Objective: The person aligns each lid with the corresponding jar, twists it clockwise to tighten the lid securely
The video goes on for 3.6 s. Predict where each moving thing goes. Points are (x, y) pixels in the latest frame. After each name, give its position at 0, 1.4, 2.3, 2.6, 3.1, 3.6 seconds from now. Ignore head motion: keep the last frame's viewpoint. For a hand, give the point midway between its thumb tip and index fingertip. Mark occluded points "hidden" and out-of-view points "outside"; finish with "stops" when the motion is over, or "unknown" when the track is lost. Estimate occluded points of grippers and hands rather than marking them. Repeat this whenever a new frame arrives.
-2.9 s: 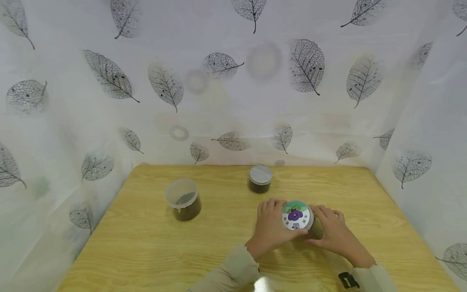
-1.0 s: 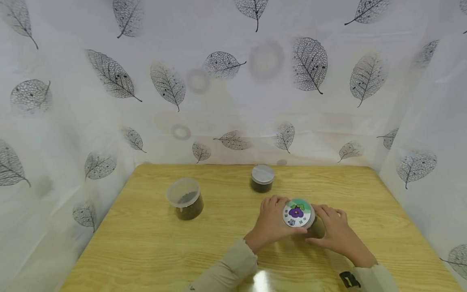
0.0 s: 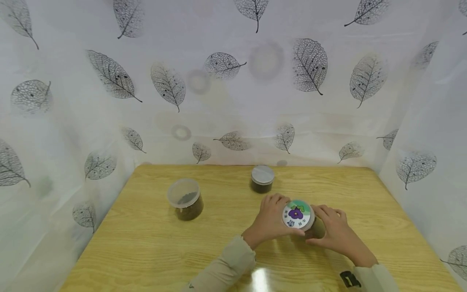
white lid with purple fruit label: (297, 214) (298, 217) (315, 211) (322, 209) (332, 200) (347, 198)
large clear jar with dark contents: (315, 227) (315, 229) (312, 230) (317, 227) (326, 218) (339, 216)
left hand: (298, 218) (297, 221) (304, 221) (308, 216) (316, 208) (330, 207)
right hand: (307, 225) (308, 225) (319, 222) (324, 221) (336, 213) (350, 213)

